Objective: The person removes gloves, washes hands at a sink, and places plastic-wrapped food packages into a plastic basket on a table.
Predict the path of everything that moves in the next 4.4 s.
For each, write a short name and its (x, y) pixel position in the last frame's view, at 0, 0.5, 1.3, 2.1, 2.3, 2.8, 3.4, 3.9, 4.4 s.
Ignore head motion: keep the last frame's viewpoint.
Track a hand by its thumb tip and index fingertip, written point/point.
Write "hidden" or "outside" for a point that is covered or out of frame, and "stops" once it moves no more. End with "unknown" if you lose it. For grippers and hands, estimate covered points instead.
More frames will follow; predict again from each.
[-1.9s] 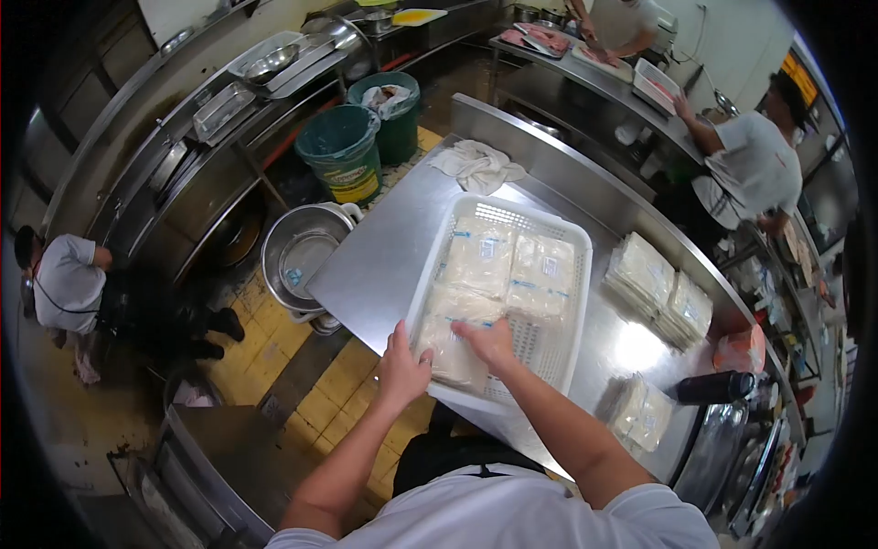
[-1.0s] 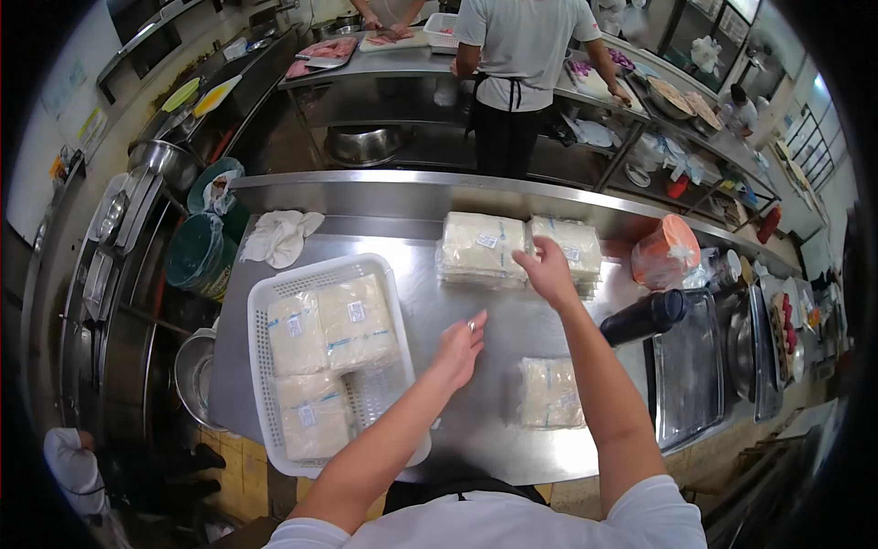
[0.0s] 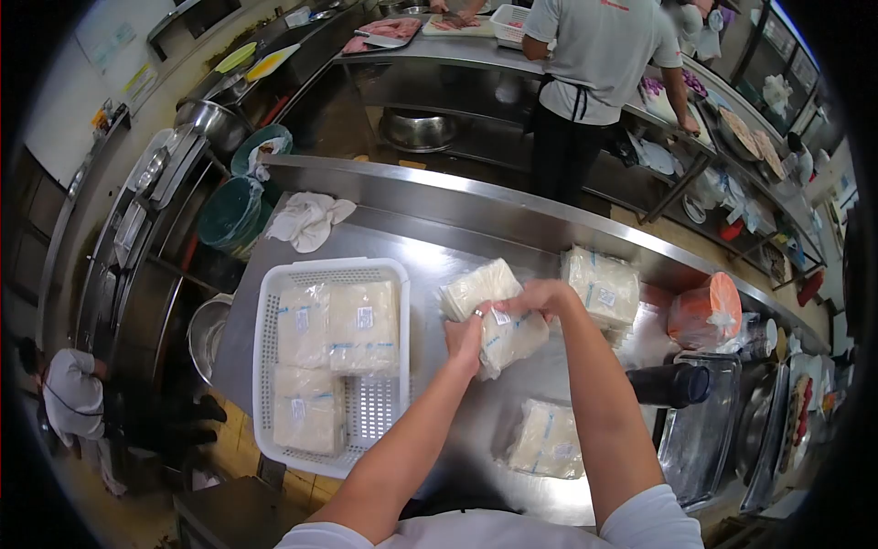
stack of plastic-wrapped food packages: (494, 316) (507, 379) (355, 419) (363, 414) stops
plastic-wrapped food package: (549, 438) (549, 438) (549, 438) (549, 438) (549, 438) (549, 438) (549, 438) (548, 446) (503, 462)
left hand: (483, 307)/(470, 310) (481, 379)/(495, 370) (337, 407)/(356, 404) (309, 419)/(295, 383) (311, 417)/(295, 380) (338, 433)/(331, 398) (508, 488)/(507, 480) (525, 455)/(527, 456) (479, 470)/(474, 449)
right hand: (496, 311)/(513, 312) (524, 379)/(543, 360) (343, 409)/(359, 396) (321, 443)/(325, 394) (322, 444)/(324, 392) (342, 445)/(348, 406) (579, 443)/(604, 421) (557, 449)/(573, 433) (515, 480)/(519, 463)

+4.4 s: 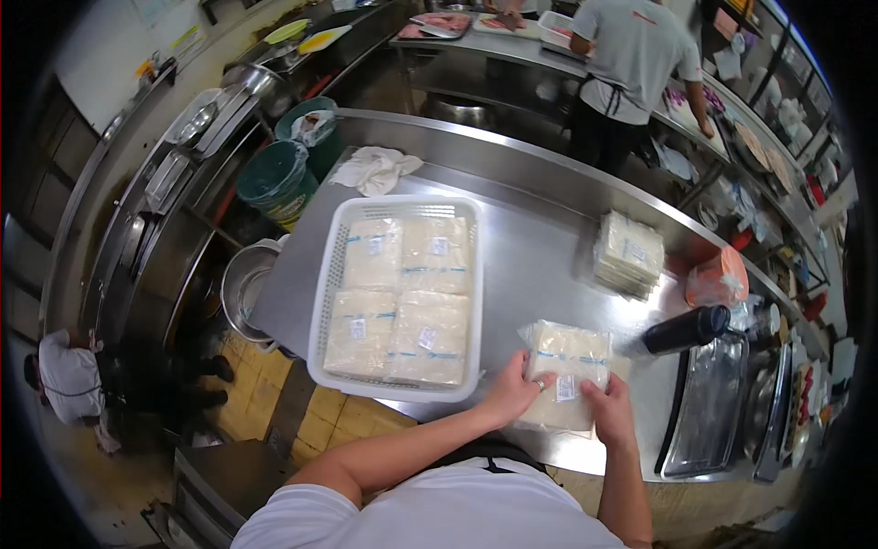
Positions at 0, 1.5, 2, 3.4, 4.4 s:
plastic-wrapped food package: (567, 375) (429, 243) (439, 247) stops
plastic-wrapped food package: hidden (585, 369) (585, 369) (518, 343) (352, 330)
left hand: (552, 373)/(543, 359) (388, 245)/(373, 219) (400, 248)/(390, 218) (480, 360)/(476, 354) (363, 329)/(346, 295)
right hand: (583, 382)/(583, 371) (411, 259)/(422, 224) (410, 269)/(426, 232) (563, 341)/(578, 321) (373, 353)/(379, 319)

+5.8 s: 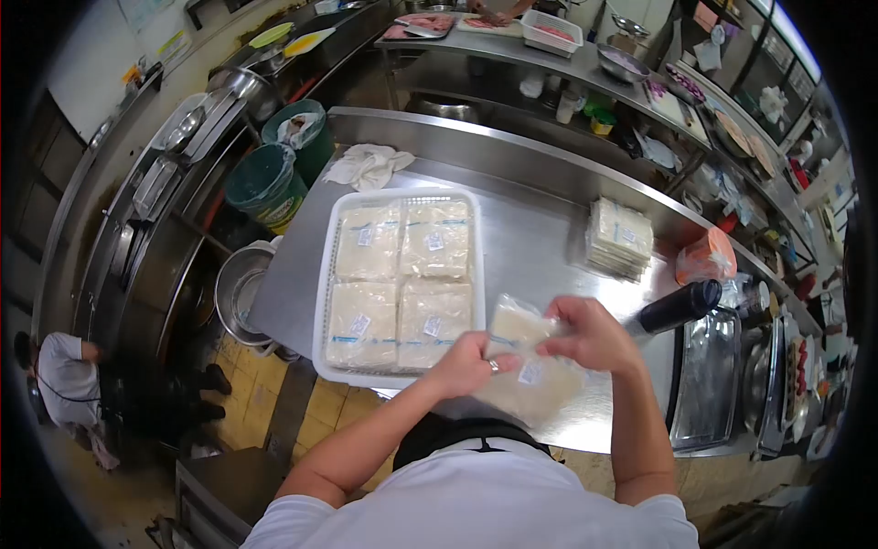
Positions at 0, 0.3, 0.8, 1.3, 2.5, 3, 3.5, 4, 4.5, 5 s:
plastic-wrapped food package: (531, 364) (434, 317) stops
plastic-wrapped food package: (621, 229) (621, 229) (621, 229) (621, 229) (621, 229) (623, 227) (623, 231) (617, 244) (575, 340) (564, 360)
left hand: (514, 365)/(517, 352) (421, 318)/(396, 290) (388, 326)/(368, 290) (386, 313)/(375, 281) (429, 268)/(418, 237) (538, 308)/(541, 290) (586, 296)/(582, 284) (602, 237)/(586, 233) (562, 342)/(551, 341) (550, 372)/(534, 367)
right hand: (544, 352)/(552, 331) (455, 281)/(459, 257) (406, 338)/(421, 293) (394, 353)/(406, 309) (474, 257)/(493, 228) (641, 231)/(650, 241) (640, 240)/(651, 254) (631, 258)/(631, 262) (592, 360)/(595, 361) (582, 378)/(588, 378)

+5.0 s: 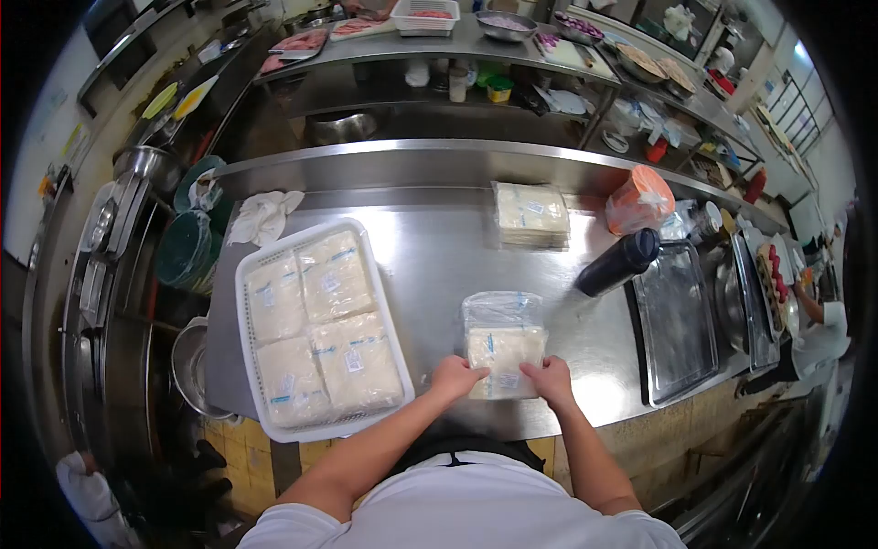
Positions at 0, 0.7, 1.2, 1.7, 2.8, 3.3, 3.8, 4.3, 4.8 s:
plastic-wrapped food package: (503, 357) (343, 316) (276, 282) stops
plastic-wrapped food package: hidden (471, 351) (471, 351) (471, 351) (520, 391) (510, 400) (292, 348) (286, 342) (285, 340)
left hand: (488, 376)/(473, 374) (294, 324)/(286, 312) (267, 310)/(251, 284) (286, 309)/(274, 284) (495, 378)/(488, 375) (476, 385)/(473, 392) (257, 348)/(245, 337) (250, 352)/(239, 342) (291, 352)/(263, 329)
right hand: (528, 369)/(536, 366) (358, 310)/(365, 289) (297, 278)/(303, 259) (484, 255)/(487, 249) (536, 370)/(538, 366) (542, 379)/(539, 374) (311, 330)/(322, 321) (310, 335)/(316, 314) (302, 296)/(307, 279)

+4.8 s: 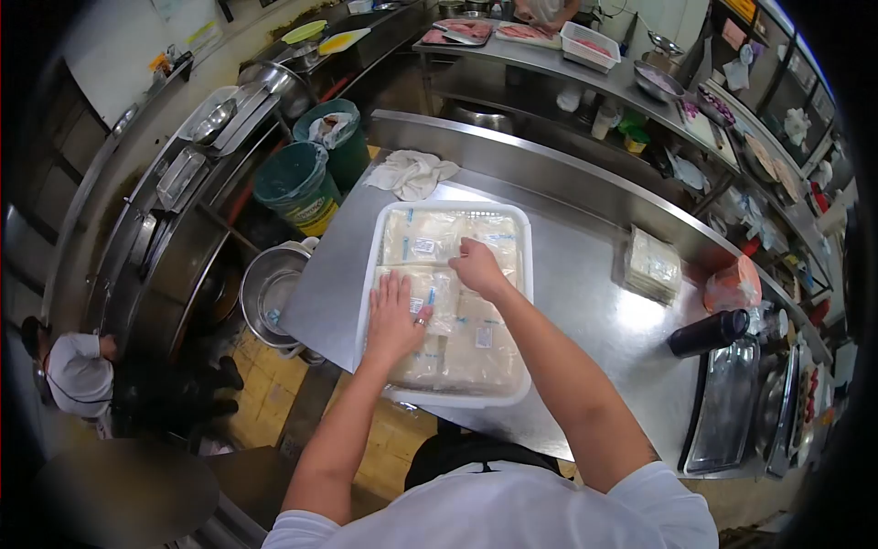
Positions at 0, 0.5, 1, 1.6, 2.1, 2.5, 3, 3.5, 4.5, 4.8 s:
plastic-wrapped food package: (654, 261) (654, 261) (654, 259) (656, 278) (463, 367) (406, 355) (412, 355) stops
plastic-wrapped food package: hidden hidden hidden hidden (649, 265) (649, 265) (649, 265) (649, 265) (651, 268) (642, 289)
left hand: (427, 309)/(403, 277) (443, 317)/(429, 284) (569, 350)/(572, 325) (583, 340)/(578, 325) (436, 360)/(438, 346) (356, 345)/(351, 330) (376, 341)/(369, 327) (455, 347)/(431, 306) (584, 356)/(590, 332) (574, 368)/(572, 342)
right hand: (454, 260)/(461, 246) (584, 280)/(587, 270) (669, 271)/(678, 276) (673, 292)/(676, 273) (496, 369)/(496, 351) (429, 362)/(443, 355) (438, 361)/(457, 346) (595, 314)/(601, 308) (663, 287)/(672, 295) (645, 308)/(645, 308)

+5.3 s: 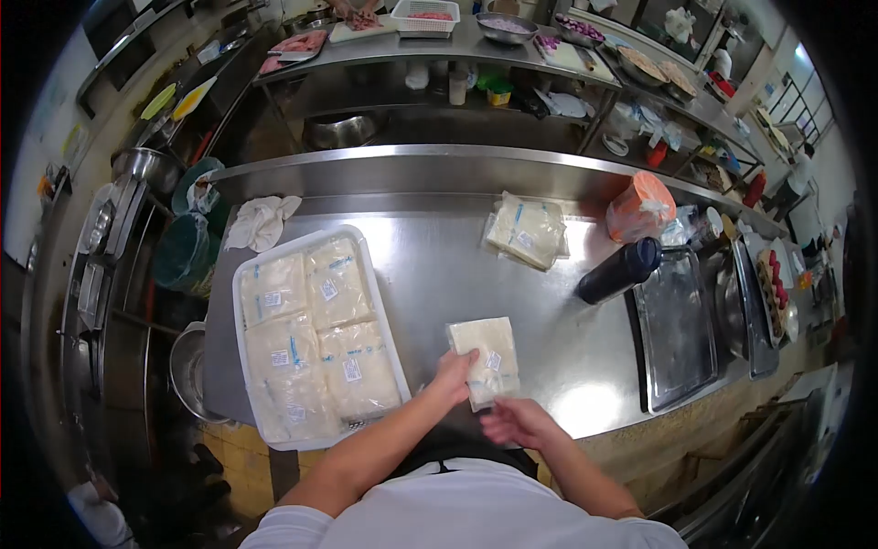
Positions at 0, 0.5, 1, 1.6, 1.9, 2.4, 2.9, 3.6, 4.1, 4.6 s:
plastic-wrapped food package: (484, 361) (436, 380) (324, 275) (329, 279) stops
plastic-wrapped food package: (527, 228) (527, 228) (527, 228) (527, 228) (527, 228) (527, 228) (521, 228) (513, 311) (372, 383) (342, 378)
left hand: (478, 349)/(481, 343) (414, 373)/(418, 362) (286, 281)/(279, 277) (302, 302)/(293, 288) (298, 295)/(299, 278) (343, 284)/(323, 254) (465, 313)/(457, 294) (484, 322)/(489, 320) (347, 411)/(350, 384) (337, 401)/(317, 379)
right hand: (497, 407)/(490, 412) (458, 366)/(450, 358) (333, 261)/(337, 259) (337, 261)/(353, 243) (315, 271)/(326, 238) (437, 268)/(452, 247) (529, 225)/(544, 212) (525, 314)/(521, 298) (383, 386)/(385, 355) (349, 406)/(346, 370)

